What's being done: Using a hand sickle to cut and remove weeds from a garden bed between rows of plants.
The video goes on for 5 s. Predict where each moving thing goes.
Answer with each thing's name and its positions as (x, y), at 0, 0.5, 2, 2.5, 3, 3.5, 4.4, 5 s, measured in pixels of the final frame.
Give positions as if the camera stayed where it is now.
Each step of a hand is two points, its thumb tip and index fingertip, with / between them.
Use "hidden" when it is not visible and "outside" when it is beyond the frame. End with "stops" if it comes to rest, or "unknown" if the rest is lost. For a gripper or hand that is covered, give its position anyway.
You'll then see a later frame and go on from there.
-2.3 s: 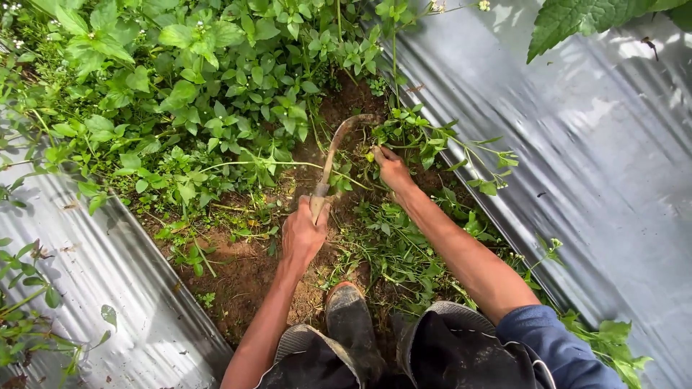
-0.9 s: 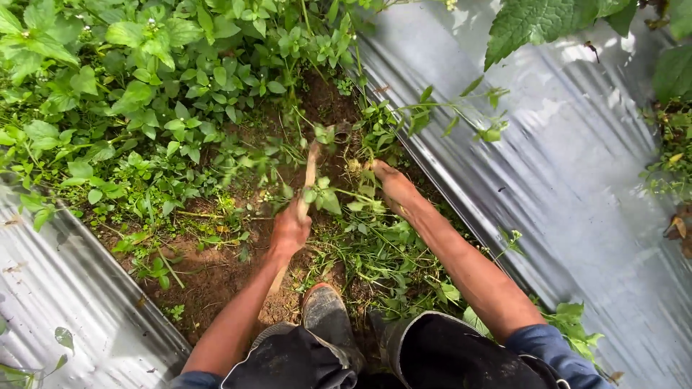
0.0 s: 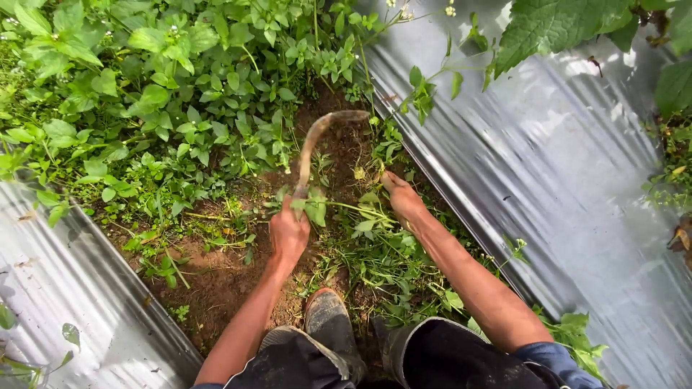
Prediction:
hand sickle with wooden handle: (302, 186) (312, 190) (267, 213) (277, 210) (282, 222) (258, 230) (315, 228) (298, 222)
bunch of long flowering weeds: (384, 162) (379, 176) outside outside outside hidden hidden hidden
long thin weed stem: (365, 70) (365, 70) (365, 70) (365, 70) (365, 70) (358, 120) hidden hidden
left hand: (301, 215)/(301, 204) (303, 234)/(299, 209) (290, 237)/(284, 237) (293, 231)/(284, 232) (293, 244)/(285, 249) (276, 249)/(269, 253) (318, 251)/(312, 250) (301, 233)/(302, 239)
right hand: (384, 177)/(386, 176) (389, 188)/(391, 186) outside outside (465, 264)/(464, 252) (367, 189)/(374, 191) (405, 302)/(400, 267) (418, 277)/(425, 281)

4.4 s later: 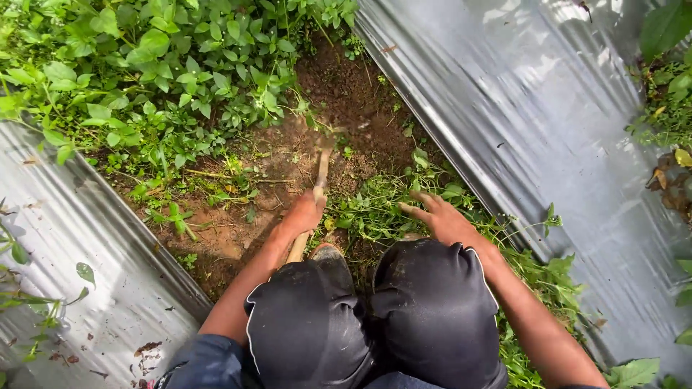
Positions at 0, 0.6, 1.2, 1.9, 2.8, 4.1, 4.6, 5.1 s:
hand sickle with wooden handle: (320, 184) (304, 178) (201, 262) (197, 262) (203, 253) (212, 236) (208, 230) (220, 257)
handful of short leafy weeds: hidden hidden (159, 142) (159, 142) (159, 142) (181, 139) (191, 145) (183, 144)
left hand: (324, 204)/(318, 205) (307, 187)/(308, 195) (234, 266)/(234, 272) (218, 271)/(210, 276) (229, 258)/(225, 261) (232, 245)/(228, 249) (231, 240)/(230, 245) (244, 262)/(247, 267)
right hand: (410, 240)/(405, 209) (418, 229)/(424, 233) (275, 228)/(261, 225) (183, 196)/(188, 191) (178, 185)/(156, 173) (209, 157)/(205, 162) (219, 164)/(218, 163) (203, 169)/(203, 162)

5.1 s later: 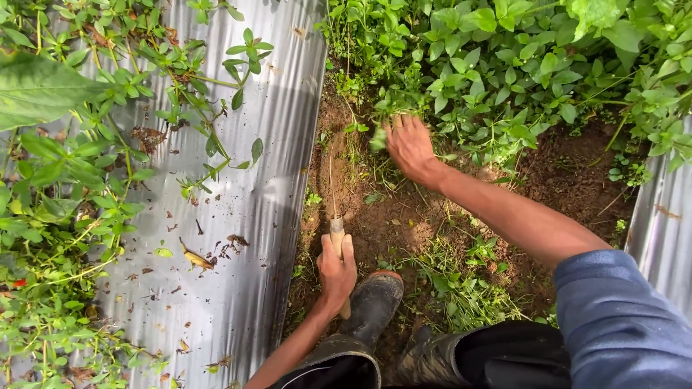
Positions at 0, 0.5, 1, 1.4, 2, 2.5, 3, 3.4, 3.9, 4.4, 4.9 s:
hand sickle with wooden handle: (335, 216) (332, 218) (337, 199) (351, 194) (365, 173) (364, 202) (357, 212) (362, 233) (358, 184) (358, 171) (363, 148)
handful of short leafy weeds: (398, 106) (397, 115) (400, 99) (430, 101) (441, 107) (464, 116) (489, 132) (504, 153) (500, 161) (501, 166) (497, 180)
left hand: (348, 240)/(344, 243) (344, 243)/(343, 245) (345, 222)/(344, 218) (356, 215)/(360, 219) (377, 192)/(372, 197) (372, 219)/(367, 224) (360, 233)/(354, 236) (366, 251)/(360, 254) (363, 207)/(350, 205) (363, 188)/(361, 194) (370, 166)/(368, 172)
right hand: (390, 138)/(394, 130) (376, 154)/(379, 158) (380, 129)/(389, 125) (415, 125)/(415, 120) (420, 125)/(418, 132) (431, 128)/(429, 140) (450, 160)/(450, 169) (473, 178)/(472, 176) (474, 195)/(477, 187) (469, 201)/(479, 194) (472, 223)/(477, 216)

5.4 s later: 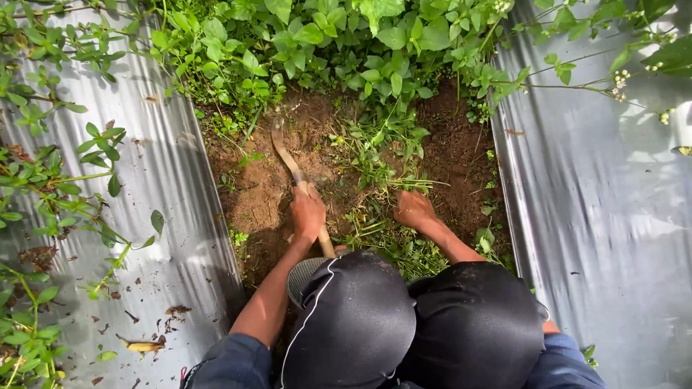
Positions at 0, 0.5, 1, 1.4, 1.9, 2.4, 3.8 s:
hand sickle with wooden handle: (297, 175) (313, 186) (289, 181) (315, 188) (332, 202) (303, 179) (327, 182)
handful of short leafy weeds: (398, 179) (403, 194) (405, 192) (406, 192) (409, 192) (411, 196) (414, 200)
left hand: (309, 190)/(308, 195) (316, 201)/(315, 208) (306, 194)/(309, 201) (319, 199)/(318, 206) (334, 218)/(328, 223) (317, 191)/(317, 198) (339, 197)/(332, 202)
right hand: (401, 213)/(400, 208) (403, 229)/(403, 230) (406, 225)/(410, 225) (404, 224)/(409, 225) (404, 223)/(407, 224) (407, 227)/(409, 230) (409, 229)/(411, 232)

